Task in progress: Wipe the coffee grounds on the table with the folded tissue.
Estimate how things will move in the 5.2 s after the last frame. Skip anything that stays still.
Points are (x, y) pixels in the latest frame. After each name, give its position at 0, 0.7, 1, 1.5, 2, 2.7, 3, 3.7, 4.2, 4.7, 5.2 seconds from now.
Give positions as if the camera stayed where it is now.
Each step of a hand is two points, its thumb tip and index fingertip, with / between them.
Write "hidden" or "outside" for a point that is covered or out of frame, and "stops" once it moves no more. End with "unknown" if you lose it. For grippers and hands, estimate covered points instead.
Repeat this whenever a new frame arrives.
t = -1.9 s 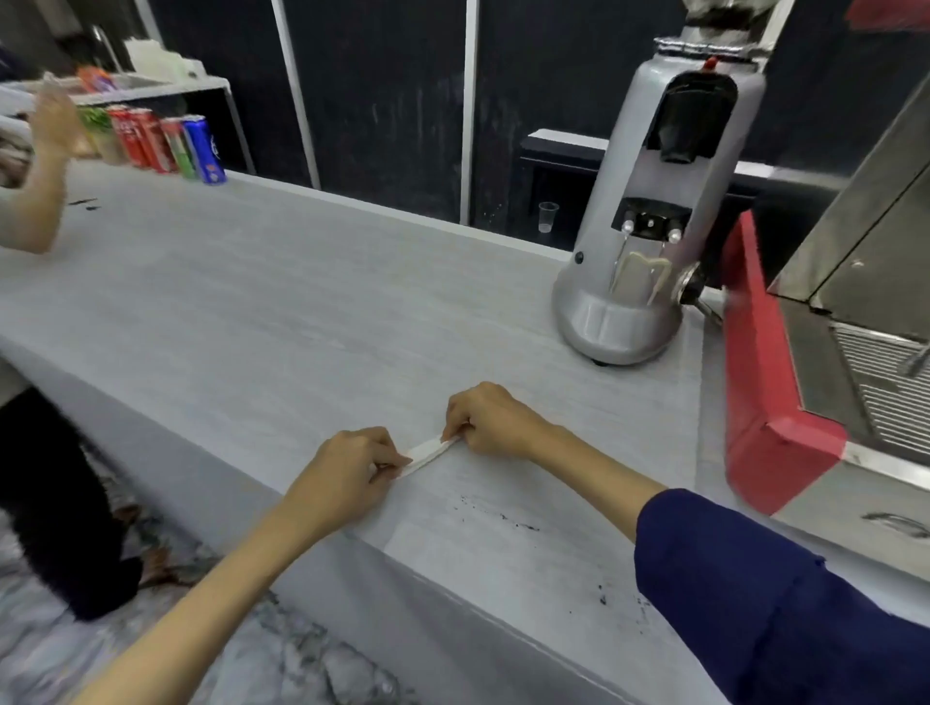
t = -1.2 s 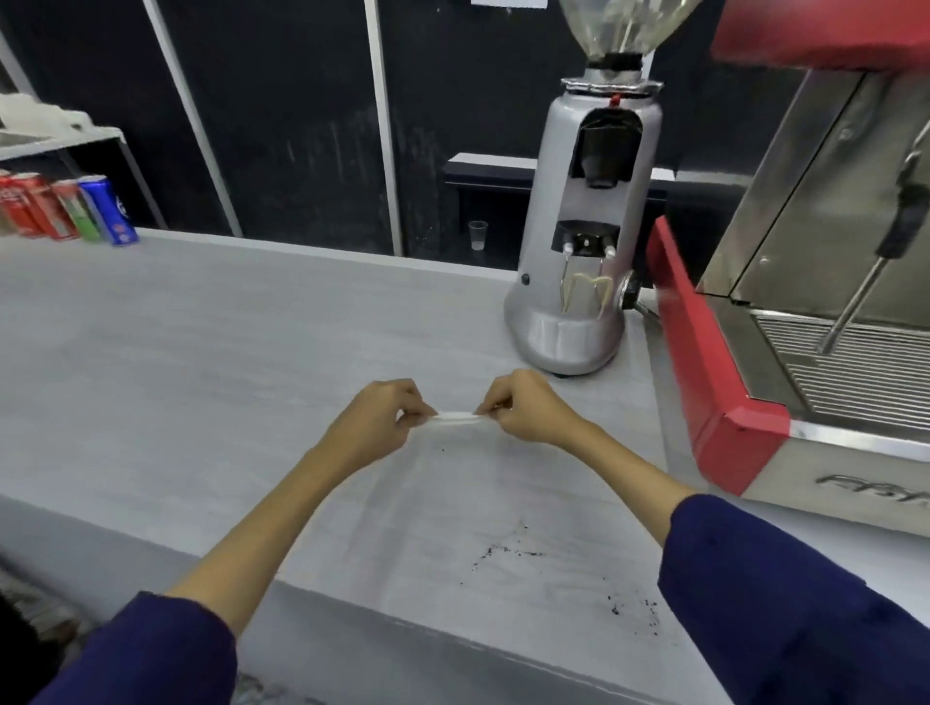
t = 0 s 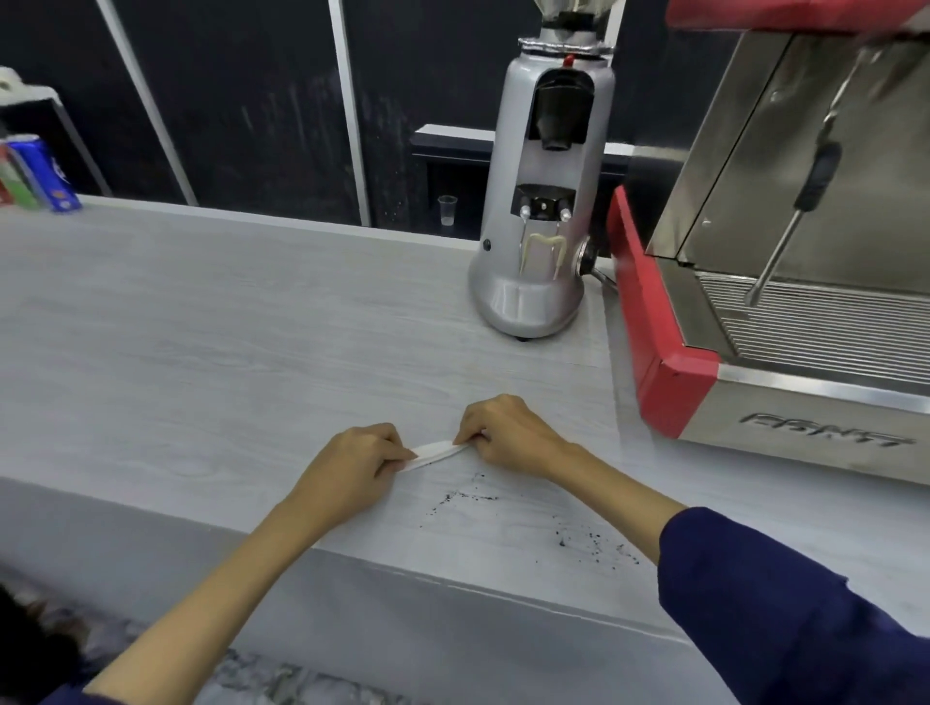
folded white tissue: (433, 454) (510, 445) (520, 433) (526, 440) (521, 439) (543, 442) (564, 435) (447, 482) (494, 511) (547, 520) (593, 528)
dark coffee grounds: (458, 497) (458, 497) (458, 497) (458, 497) (458, 497) (458, 497) (458, 497) (458, 497) (489, 516) (539, 528) (580, 537)
left hand: (399, 454)/(417, 447) (466, 442)/(484, 440) (481, 425)/(498, 426) (489, 429)/(505, 432) (491, 433)/(503, 433) (507, 426)/(522, 428) (536, 414)/(551, 417) (411, 488)/(427, 488) (476, 537)/(483, 528) (532, 546)/(538, 538) (578, 556)/(581, 554)
right hand: (481, 435)/(457, 442) (563, 436)/(533, 434) (571, 436)/(542, 427) (565, 440)/(551, 438) (551, 440)/(545, 438) (581, 450)/(564, 444) (600, 450)/(583, 442) (498, 465)/(468, 468) (521, 479)/(501, 489) (570, 480)/(548, 493) (617, 487)/(592, 502)

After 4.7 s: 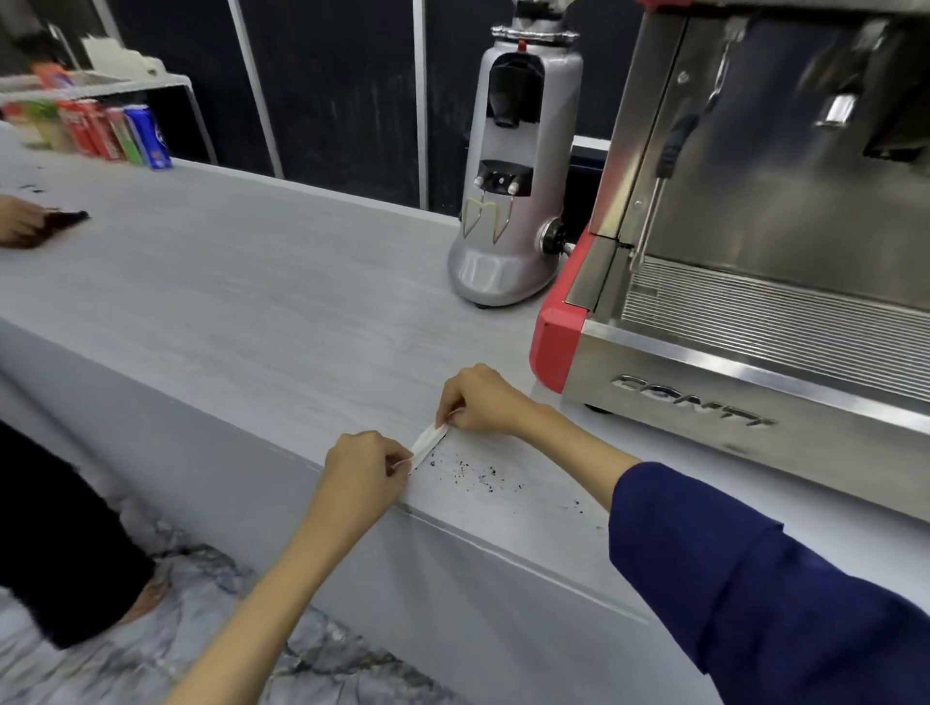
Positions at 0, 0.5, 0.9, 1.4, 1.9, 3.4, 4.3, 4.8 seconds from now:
folded white tissue: (427, 443) (465, 458) (490, 469) (564, 498) (652, 531) (615, 525) (749, 582) (791, 597)
dark coffee grounds: (434, 459) (467, 473) (489, 484) (566, 511) (651, 545) (679, 552) (742, 582) (782, 600)
left hand: (402, 457)/(413, 455) (438, 473)/(447, 475) (461, 483)/(467, 489) (542, 512)/(540, 518) (636, 550)/(630, 554) (600, 548)/(609, 548) (739, 611)/(739, 641) (793, 629)/(791, 628)
right hand: (460, 417)/(439, 425) (499, 430)/(476, 439) (524, 442)/(502, 451) (592, 465)/(570, 474) (680, 495)/(653, 505) (644, 488)/(618, 503) (772, 531)/(738, 544) (813, 547)/(782, 559)

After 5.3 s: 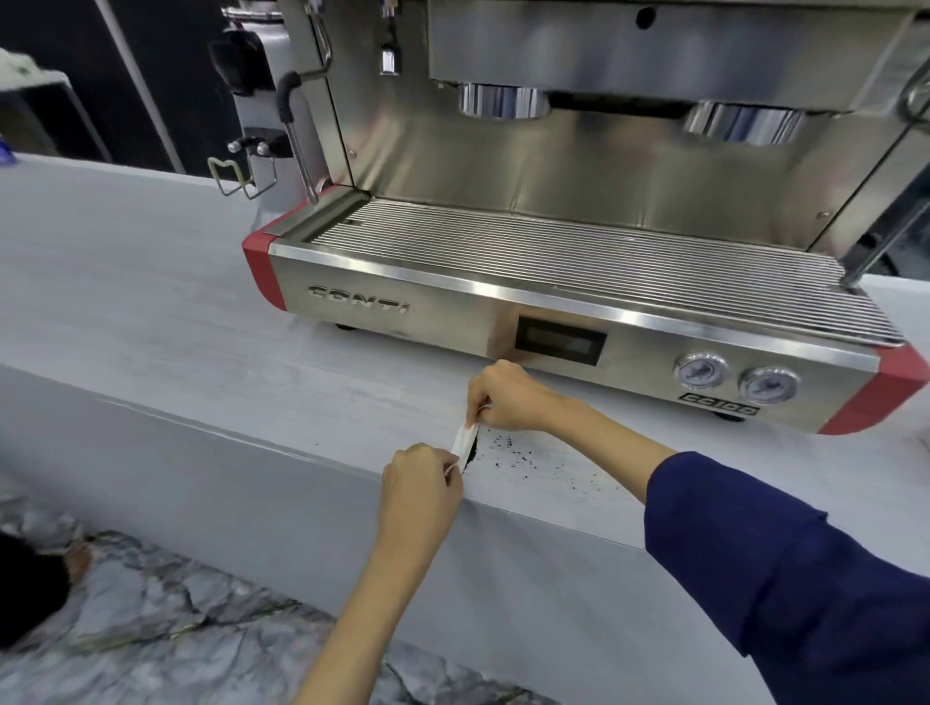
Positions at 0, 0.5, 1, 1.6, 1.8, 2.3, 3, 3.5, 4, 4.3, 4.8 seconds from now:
folded white tissue: (464, 443) (526, 462) (574, 473) (643, 495) (656, 497) (679, 503) (726, 516) (801, 533) (790, 510) (737, 472) (729, 480)
dark coffee grounds: (472, 452) (533, 467) (579, 479) (652, 501) (664, 505) (687, 511) (735, 524) (813, 541) (844, 551) stops
left hand: (448, 463)/(454, 469) (509, 483)/(522, 498) (561, 493)/(562, 497) (642, 515)/(639, 519) (654, 517)/(653, 521) (681, 527)/(680, 528) (738, 546)/(730, 529) (816, 562)/(801, 546) (750, 515)/(765, 511) (703, 460)/(710, 459) (694, 471)/(705, 470)
right hand: (489, 408)/(471, 424) (548, 423)/(528, 438) (595, 437)/(575, 450) (659, 455)/(638, 468) (674, 459)/(650, 473) (696, 464)/(672, 477) (733, 473)/(711, 487) (809, 488)/(784, 506) (833, 502)/(811, 500) (792, 474)/(759, 472) (791, 480)/(753, 480)

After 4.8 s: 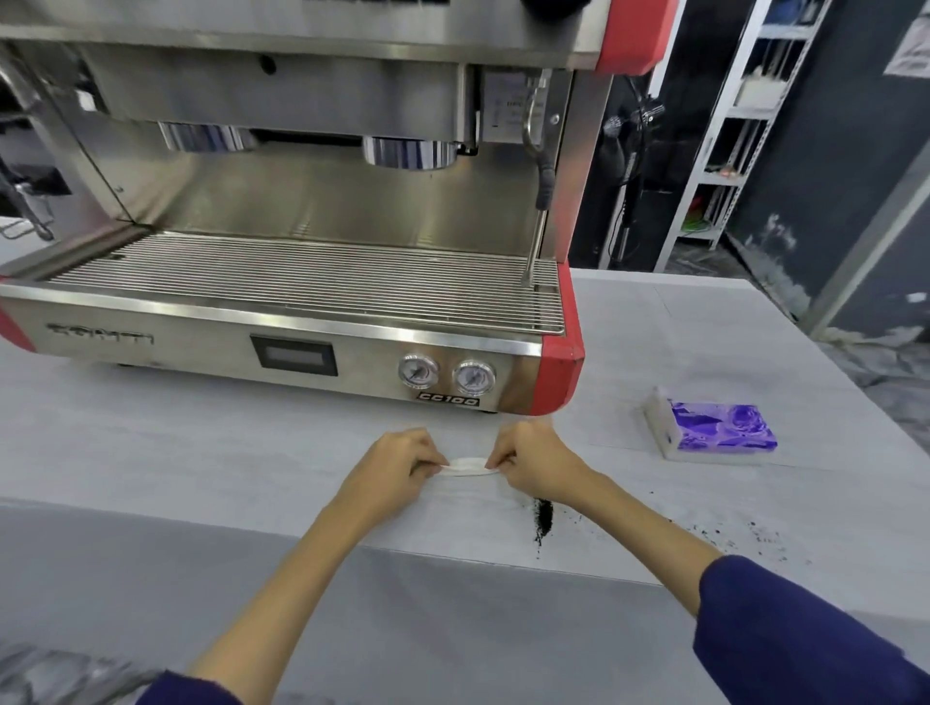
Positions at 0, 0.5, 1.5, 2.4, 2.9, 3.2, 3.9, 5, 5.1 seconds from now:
folded white tissue: (466, 467) (480, 481) (527, 475) (463, 503) (485, 505) (520, 511) (545, 515) (619, 515) (629, 513)
dark coffee grounds: (543, 517) (543, 517) (543, 517) (543, 517) (543, 517) (543, 517) (556, 519) (631, 520) (641, 518)
left hand: (435, 463)/(447, 461) (446, 488)/(459, 482) (488, 469)/(514, 467) (439, 521)/(455, 509) (470, 529)/(476, 517) (507, 534)/(513, 525) (541, 543)/(546, 543) (624, 551)/(625, 540) (634, 550)/(634, 539)
right hand: (515, 459)/(490, 464) (521, 456)/(501, 465) (570, 462)/(542, 470) (492, 468)/(475, 484) (509, 464)/(492, 480) (542, 470)/(526, 483) (563, 468)/(544, 486) (626, 469)/(607, 488) (635, 468)/(618, 488)

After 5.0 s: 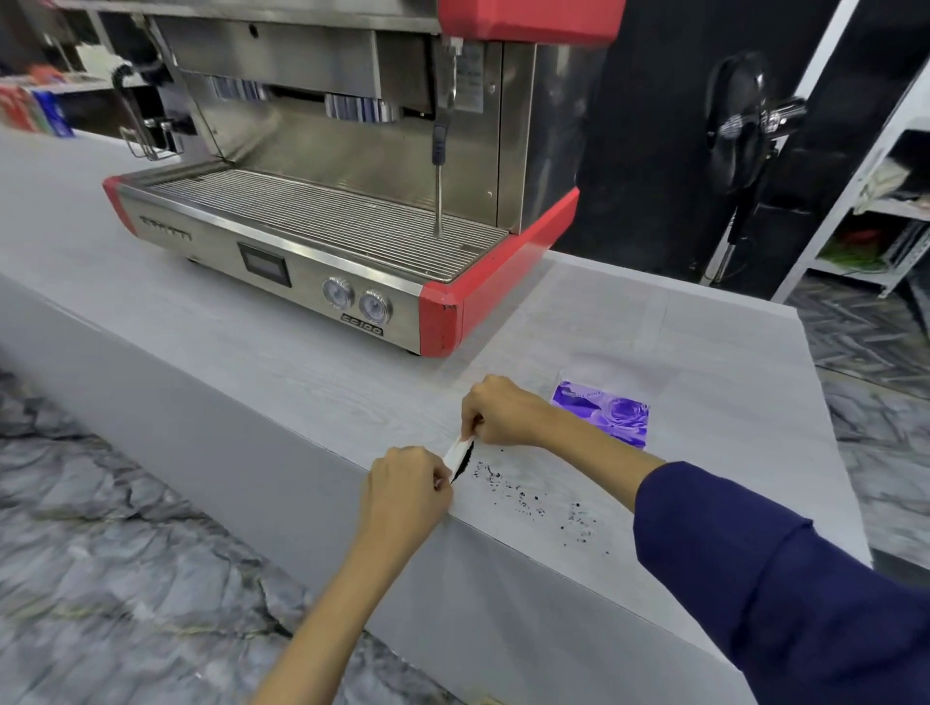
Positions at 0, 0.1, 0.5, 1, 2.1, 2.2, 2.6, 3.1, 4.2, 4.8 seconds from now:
folded white tissue: (456, 455) (465, 456) (492, 467) (520, 483) (481, 450) (480, 452) (464, 434) (449, 436) stops
dark coffee grounds: (464, 462) (473, 464) (500, 476) (527, 494) stops
left hand: (433, 477)/(449, 474) (442, 480)/(458, 477) (468, 486)/(482, 484) (493, 497)/(509, 492) (445, 454)/(457, 435) (445, 455)/(458, 441) (431, 436)/(437, 434) (418, 438)/(423, 439) (416, 431)/(427, 426) (421, 439)/(432, 434)
right hand: (485, 422)/(465, 435) (493, 424)/(475, 437) (524, 434)/(502, 448) (559, 453)/(534, 464) (522, 450)/(508, 437) (519, 452)/(505, 442) (507, 425)/(491, 429) (483, 431)/(474, 434) (476, 428)/(469, 424) (485, 424)/(465, 430)

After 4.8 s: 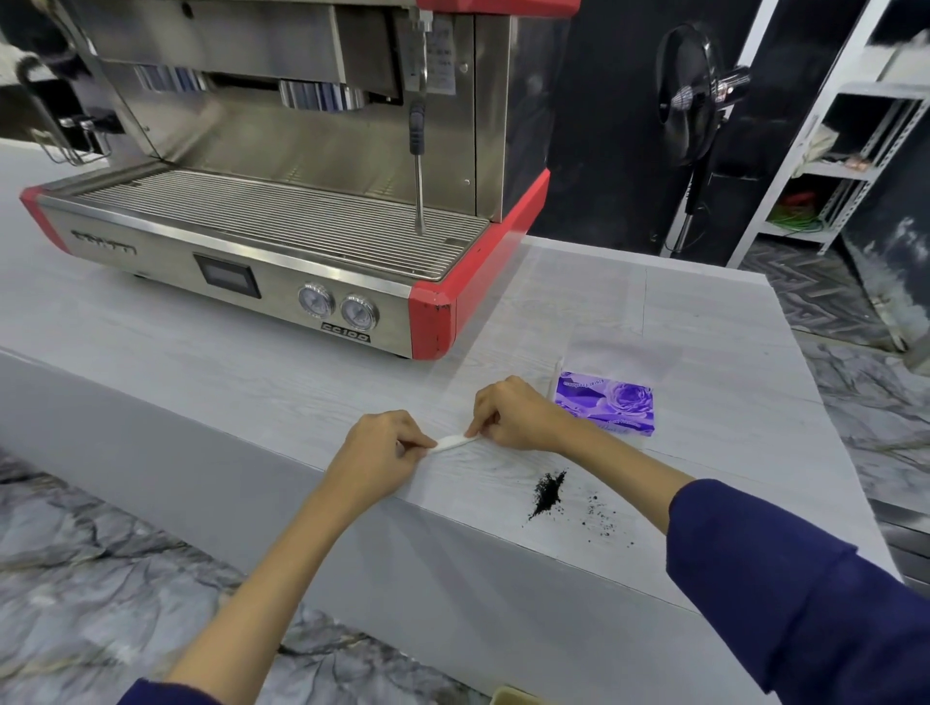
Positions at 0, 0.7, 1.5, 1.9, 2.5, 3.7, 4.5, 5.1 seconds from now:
folded white tissue: (452, 442) (518, 479) (601, 510) (508, 494) (575, 508) (630, 502) (630, 476) (632, 488)
dark coffee grounds: (548, 494) (548, 494) (632, 534) (651, 540) stops
left hand: (425, 448)/(435, 442) (492, 487)/(504, 485) (570, 515)/(586, 513) (482, 513)/(496, 507) (566, 527)/(572, 522) (593, 481)/(614, 488) (602, 455)/(614, 458) (602, 473)/(615, 477)
right hand: (488, 425)/(468, 433) (554, 460)/(534, 466) (643, 483)/(614, 492) (546, 463)/(521, 474) (603, 469)/(580, 483) (682, 508)/(655, 505) (680, 488)/(655, 484) (685, 502)/(661, 497)

